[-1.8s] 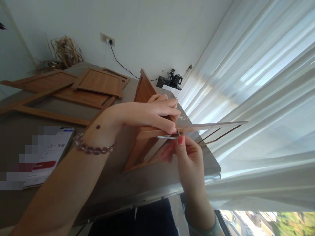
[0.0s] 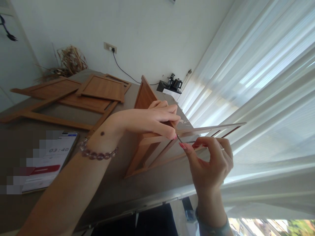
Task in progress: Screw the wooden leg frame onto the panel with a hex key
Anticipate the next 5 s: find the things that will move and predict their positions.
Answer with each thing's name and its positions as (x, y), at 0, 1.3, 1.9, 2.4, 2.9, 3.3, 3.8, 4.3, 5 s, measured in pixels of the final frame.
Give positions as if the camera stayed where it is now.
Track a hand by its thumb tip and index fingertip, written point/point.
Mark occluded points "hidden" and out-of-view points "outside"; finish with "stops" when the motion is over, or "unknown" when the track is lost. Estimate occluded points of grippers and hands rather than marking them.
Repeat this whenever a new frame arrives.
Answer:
metal hex key: (185, 144) (183, 134) (188, 131) (180, 143) (178, 147) (178, 148) (176, 139) (176, 140) (184, 135)
right hand: (180, 142)/(194, 150) (182, 137)/(180, 147) (181, 140)/(181, 152) (183, 143)/(176, 161) (179, 145)/(173, 160) (182, 144)/(177, 155) (182, 137)/(167, 153) (180, 139)/(165, 158) (182, 136)/(185, 154)

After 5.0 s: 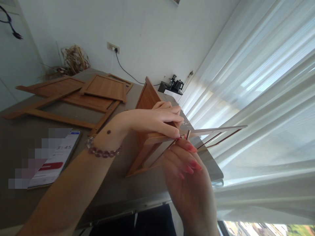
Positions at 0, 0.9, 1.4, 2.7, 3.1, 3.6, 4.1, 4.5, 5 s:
metal hex key: (188, 136) (196, 133) (199, 137) (214, 134) (214, 135) (213, 137) (211, 137) (206, 135) (199, 135)
wooden leg frame: (189, 143) (190, 142) (189, 142) (186, 143) (186, 143) (186, 143) (189, 142) (192, 143) (202, 147)
wooden panel: (148, 100) (149, 100) (148, 100) (147, 102) (148, 102) (150, 102) (154, 102) (155, 101) (158, 102)
left hand: (183, 137)/(167, 130) (182, 139)/(169, 132) (184, 139)/(169, 132) (178, 133)/(170, 133) (177, 133)/(171, 133) (180, 133)/(169, 134) (184, 118)/(174, 134) (171, 147)/(170, 134) (172, 143)/(168, 133)
right hand: (186, 136)/(189, 153) (184, 141)/(182, 156) (187, 141)/(189, 161) (197, 126)/(185, 131) (197, 126)/(185, 131) (198, 127)/(185, 131) (198, 127)/(185, 130) (193, 125)/(184, 131) (189, 125)/(182, 130)

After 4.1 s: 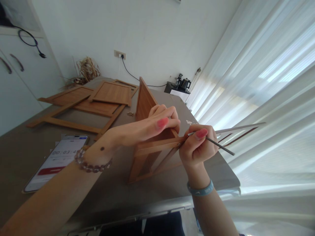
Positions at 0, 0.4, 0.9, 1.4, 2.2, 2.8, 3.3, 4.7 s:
metal hex key: (215, 143) (209, 141) (200, 140) (220, 143) (199, 150) (198, 146) (194, 140) (179, 149)
wooden leg frame: (187, 149) (192, 150) (205, 154) (208, 156) (200, 158) stops
wooden panel: (145, 106) (149, 105) (152, 105) (153, 107) (147, 110) stops
left hand: (176, 123)/(172, 139) (168, 154)/(167, 139) (169, 150)/(166, 138) (169, 150)/(168, 139) (169, 148)/(166, 138) (170, 148)/(166, 138) (169, 147)/(167, 139) (169, 146)/(166, 138)
right hand: (198, 131)/(185, 135) (193, 130)/(183, 135) (189, 130)/(181, 135) (208, 139)/(196, 140) (188, 155)/(190, 178) (186, 149)/(184, 175) (184, 146)/(184, 169) (186, 150)/(184, 157)

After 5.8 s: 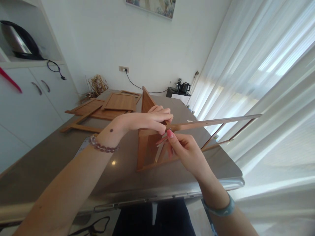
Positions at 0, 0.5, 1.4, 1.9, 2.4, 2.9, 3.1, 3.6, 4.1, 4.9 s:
metal hex key: (163, 140) (161, 134) (172, 133) (171, 133) (171, 133) (162, 135) (162, 132) (163, 133) (173, 133) (198, 148)
right hand: (168, 134)/(168, 156) (173, 130)/(162, 150) (175, 129)/(171, 144) (175, 134)/(166, 142) (170, 137)/(175, 141) (173, 129)/(164, 143) (171, 130)/(165, 147) (167, 136)/(176, 141) (177, 128)/(169, 141) (193, 141)/(180, 141)

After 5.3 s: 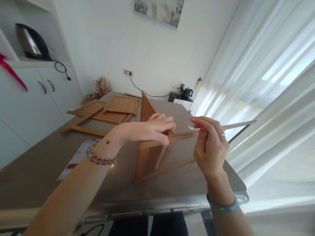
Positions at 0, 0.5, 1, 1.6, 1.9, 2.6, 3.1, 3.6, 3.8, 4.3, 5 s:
metal hex key: (206, 132) (192, 137) (189, 139) (185, 135) (185, 135) (187, 137) (187, 137) (187, 137) (187, 137) (187, 137) (210, 148)
left hand: (171, 143)/(165, 138) (172, 145)/(164, 138) (173, 142)/(165, 138) (169, 131)/(170, 138) (170, 129)/(169, 138) (169, 130)/(168, 139) (170, 129)/(171, 139) (170, 129)/(170, 139) (169, 130)/(169, 139) (170, 129)/(167, 140) (171, 126)/(174, 138)
right hand: (204, 129)/(193, 119) (181, 131)/(182, 126) (172, 141)/(179, 137) (171, 141)/(179, 136) (170, 140)/(179, 135) (173, 140)/(179, 136) (173, 140)/(178, 136) (173, 141)/(179, 136) (172, 141)/(179, 136) (172, 142)/(178, 134) (213, 151)/(214, 127)

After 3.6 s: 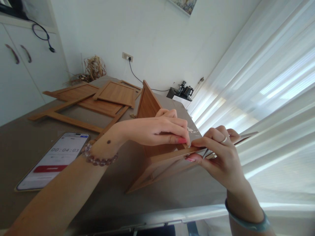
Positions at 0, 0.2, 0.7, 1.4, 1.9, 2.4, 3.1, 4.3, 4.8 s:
metal hex key: (205, 153) (205, 153) (205, 153) (229, 169) (224, 182) outside outside (203, 220) (206, 181)
wooden leg frame: (185, 158) (184, 158) (184, 157) (195, 155) stops
wooden panel: (150, 111) (149, 111) (149, 112) (150, 111) (155, 127) stops
left hand: (187, 142)/(182, 152) (186, 142)/(181, 152) (189, 143)/(180, 153) (200, 145)/(190, 153) unknown
right hand: (186, 155)/(192, 148) (186, 155)/(192, 148) (185, 157)/(192, 146) (235, 174)/(237, 142) (241, 193)/(234, 154) outside/(238, 225) outside/(202, 207) (219, 224)/(202, 213) (207, 210)/(208, 219)

